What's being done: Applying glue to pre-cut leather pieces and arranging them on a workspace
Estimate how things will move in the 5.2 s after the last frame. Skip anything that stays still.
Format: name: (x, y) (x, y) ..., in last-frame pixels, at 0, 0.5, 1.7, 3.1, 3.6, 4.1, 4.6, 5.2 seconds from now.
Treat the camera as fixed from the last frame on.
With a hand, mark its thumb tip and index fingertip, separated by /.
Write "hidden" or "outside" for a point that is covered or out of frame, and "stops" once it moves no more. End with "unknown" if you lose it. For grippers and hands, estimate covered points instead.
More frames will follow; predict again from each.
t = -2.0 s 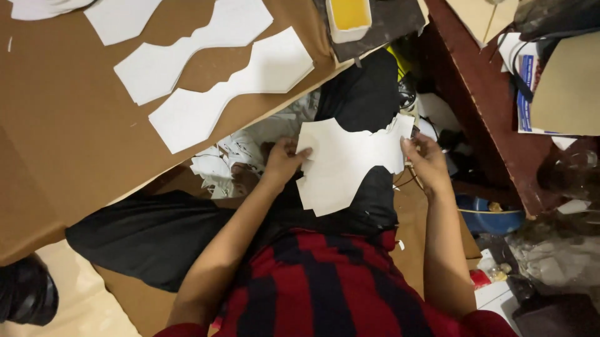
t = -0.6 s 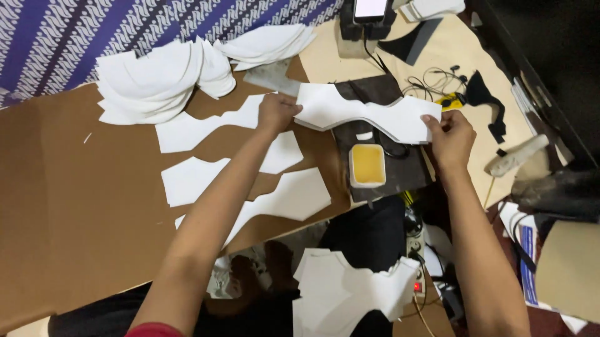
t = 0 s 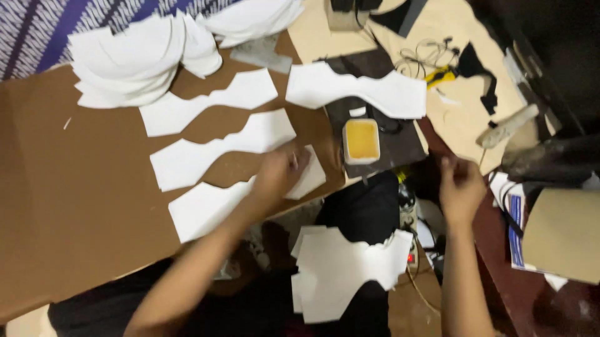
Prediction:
white bow-shaped leather piece: hidden (359, 247) (357, 271) (297, 290) (213, 167) (197, 156) (206, 152) (206, 152)
white bow-shaped leather piece: hidden hidden hidden hidden hidden hidden (332, 255) (351, 256)
left hand: (308, 156)/(298, 167) (306, 248)/(299, 241) (285, 262)/(289, 256) (277, 324)/(280, 266) (145, 205)/(142, 204) (153, 184)/(112, 172) (288, 268)/(286, 255) (302, 247)/(291, 237)
right hand: (445, 161)/(454, 166) (408, 251)/(417, 245) (419, 268)/(426, 266) (338, 280)/(312, 279) (285, 141)/(290, 136) (255, 133)/(265, 128) (388, 238)/(398, 230) (409, 263)/(416, 257)

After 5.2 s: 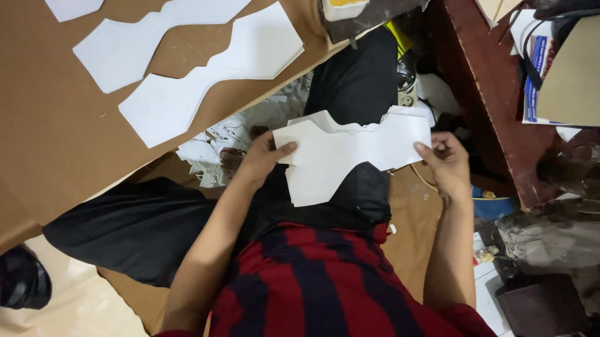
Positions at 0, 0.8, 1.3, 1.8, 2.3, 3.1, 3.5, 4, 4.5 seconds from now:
white bow-shaped leather piece: (354, 146) (352, 148) (353, 149) (353, 148) (357, 150) (303, 138) (252, 123) (172, 53) (157, 24)
left hand: (298, 141)/(286, 135) (278, 149)/(286, 141) (268, 152)/(273, 142) (265, 149)/(274, 142) (266, 153)/(275, 154) (198, 163)/(202, 170) (158, 165)/(159, 159) (84, 108)/(85, 110) (84, 73)/(86, 82)
right hand: (420, 146)/(429, 139) (417, 147)/(426, 124) (403, 144)/(413, 132) (427, 152)/(423, 143) (441, 137)/(442, 134) (405, 120)/(412, 111) (350, 98)/(357, 87) (262, 12)/(269, 2) outside

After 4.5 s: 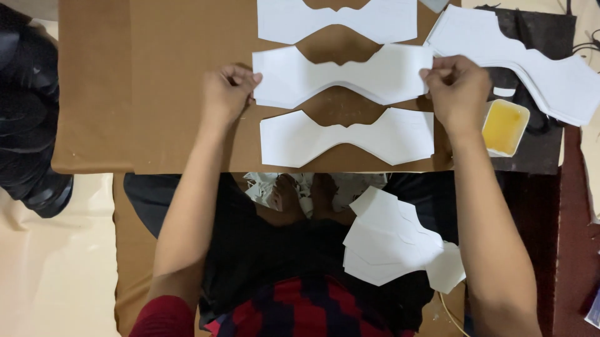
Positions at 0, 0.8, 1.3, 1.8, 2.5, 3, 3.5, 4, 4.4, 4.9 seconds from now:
left hand: (258, 76)/(253, 82) (264, 85)/(259, 88) (267, 93)/(255, 91) (266, 89)/(255, 88) (262, 90)/(254, 91) (264, 89)/(254, 90) (245, 87)/(242, 76) (385, 213)/(367, 196) (375, 184)/(363, 175) (347, 194)/(348, 191)
right hand: (428, 73)/(435, 67) (415, 83)/(424, 77) (416, 82)/(425, 75) (417, 82)/(425, 77) (427, 67)/(433, 64) (415, 80)/(422, 77) (497, 120)/(503, 115) (474, 258)/(477, 253) (451, 267)/(480, 254) (493, 262)/(499, 263)

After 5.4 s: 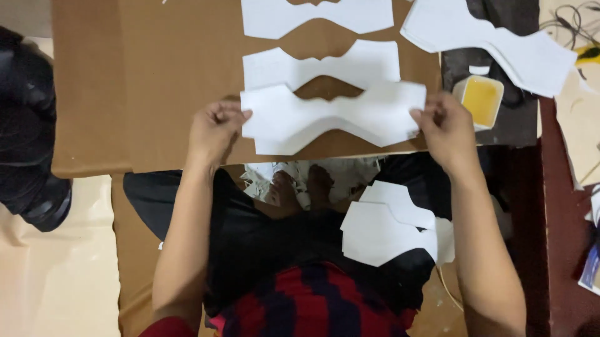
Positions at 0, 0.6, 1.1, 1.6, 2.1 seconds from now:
white bow-shaped leather piece: (332, 109) (318, 65) (317, 64) (318, 66) (317, 22)
left hand: (245, 114)/(242, 111) (246, 79)/(235, 66) (254, 83)/(239, 75) (253, 84)/(241, 76) (236, 36)/(229, 42)
right hand: (415, 114)/(423, 108) (393, 66)/(400, 50) (386, 73)/(398, 63) (389, 73)/(398, 71) (400, 26)/(409, 22)

